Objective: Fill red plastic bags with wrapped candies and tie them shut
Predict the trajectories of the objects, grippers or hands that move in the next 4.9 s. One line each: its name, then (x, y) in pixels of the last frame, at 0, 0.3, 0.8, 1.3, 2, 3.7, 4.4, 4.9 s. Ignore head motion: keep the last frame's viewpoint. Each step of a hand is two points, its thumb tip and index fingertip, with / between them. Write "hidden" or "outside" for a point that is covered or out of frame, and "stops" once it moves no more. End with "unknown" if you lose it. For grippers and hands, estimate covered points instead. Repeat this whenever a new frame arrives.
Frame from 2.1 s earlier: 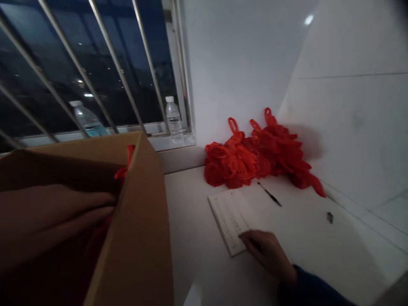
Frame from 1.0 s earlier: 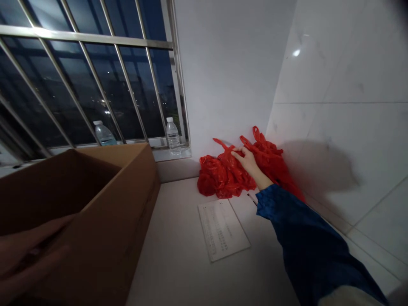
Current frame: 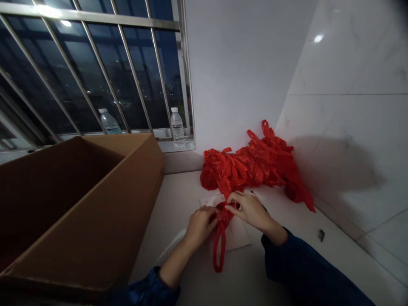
red plastic bag of candies: (222, 218) (212, 216) (217, 216) (217, 217) (219, 214) (220, 227) (215, 229) (214, 237)
left hand: (220, 218)/(221, 216) (201, 206)/(202, 212) (210, 214)/(212, 208) (200, 209)/(202, 204) (199, 205)/(199, 207) (209, 236)/(205, 236) (191, 236)/(198, 218) (210, 218)/(209, 201)
right hand: (227, 207)/(228, 206) (229, 204)/(229, 206) (232, 210)/(231, 210) (233, 205)/(233, 209) (240, 194)/(242, 202) (221, 235)/(215, 223) unknown

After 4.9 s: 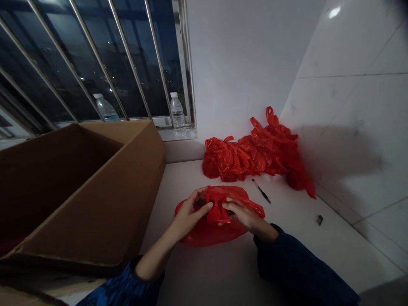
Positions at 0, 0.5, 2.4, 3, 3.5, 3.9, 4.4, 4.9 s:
red plastic bag of candies: (215, 221) (218, 213) (219, 214) (216, 217) (217, 213) (214, 191) (212, 205) (204, 205)
left hand: (212, 203)/(210, 188) (204, 206)/(205, 201) (199, 218)/(199, 214) (180, 226)/(179, 222) (186, 210)/(184, 212) (181, 168)/(184, 159) (182, 211)/(177, 213) (174, 203)/(176, 181)

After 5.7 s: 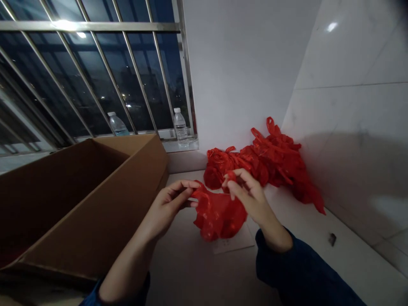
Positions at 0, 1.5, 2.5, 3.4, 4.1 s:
red plastic bag of candies: (219, 215) (208, 225) (206, 216) (207, 216) (204, 222)
left hand: (195, 189)/(198, 189) (204, 190)/(212, 185) (185, 184)/(179, 184) (209, 196)/(212, 195) (206, 194)/(205, 202)
right hand: (229, 184)/(229, 179) (219, 195)/(214, 192) (241, 220)/(248, 220) (209, 237)/(202, 188) (197, 231)/(192, 208)

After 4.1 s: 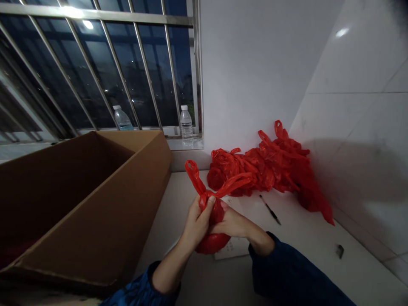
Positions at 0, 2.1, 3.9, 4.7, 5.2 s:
red plastic bag of candies: (212, 226) hidden (22, 246) stops
red plastic bag of candies: hidden hidden (228, 213) (217, 223) (223, 229)
right hand: (204, 234)/(199, 210) outside (238, 189)/(239, 190) (244, 208)/(247, 213) (228, 221)/(227, 219)

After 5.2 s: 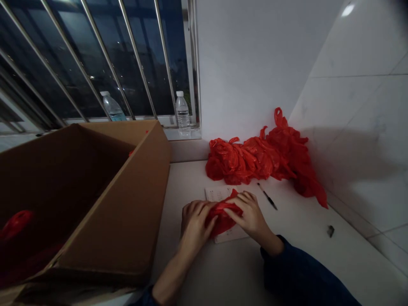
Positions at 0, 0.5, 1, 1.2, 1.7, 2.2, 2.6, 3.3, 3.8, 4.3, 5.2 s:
red plastic bag of candies: (222, 216) (225, 210) (231, 219) (231, 216) (232, 215) (226, 219) (225, 214) (229, 215) (229, 215) (229, 215) (223, 215)
white candy packet with red characters: hidden hidden hidden hidden hidden hidden (231, 205) (221, 217) (223, 204) (221, 214) (221, 208)
left hand: (215, 216)/(218, 206) (202, 211)/(195, 196) (203, 235)/(207, 248) (211, 233)/(216, 230) (217, 220)/(215, 219) (212, 242)/(207, 211) (213, 228)/(211, 206) (213, 213)/(211, 217) (211, 212)/(210, 214) (206, 210)/(207, 216) (208, 224)/(207, 209)
right hand: (227, 209)/(226, 207) (255, 191)/(262, 177) (235, 224)/(231, 211) (237, 230)/(230, 211) (238, 213)/(234, 203) (232, 215)/(228, 207) (235, 200)/(232, 202) (223, 218)/(224, 223) (228, 202)/(222, 203) (228, 206)/(228, 208) (230, 208)/(225, 203)

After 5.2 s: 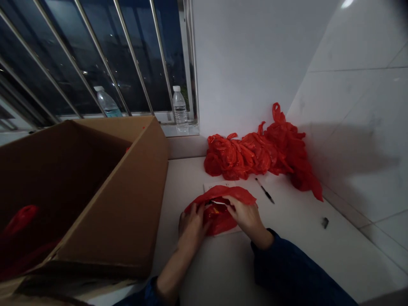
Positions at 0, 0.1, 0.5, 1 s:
left hand: (207, 219)/(206, 204) (205, 215)/(206, 205) (206, 214)/(206, 201) (200, 212)/(205, 195)
right hand: (228, 203)/(223, 198) (230, 201)/(226, 199) (234, 209)/(230, 203) (239, 197)/(236, 189)

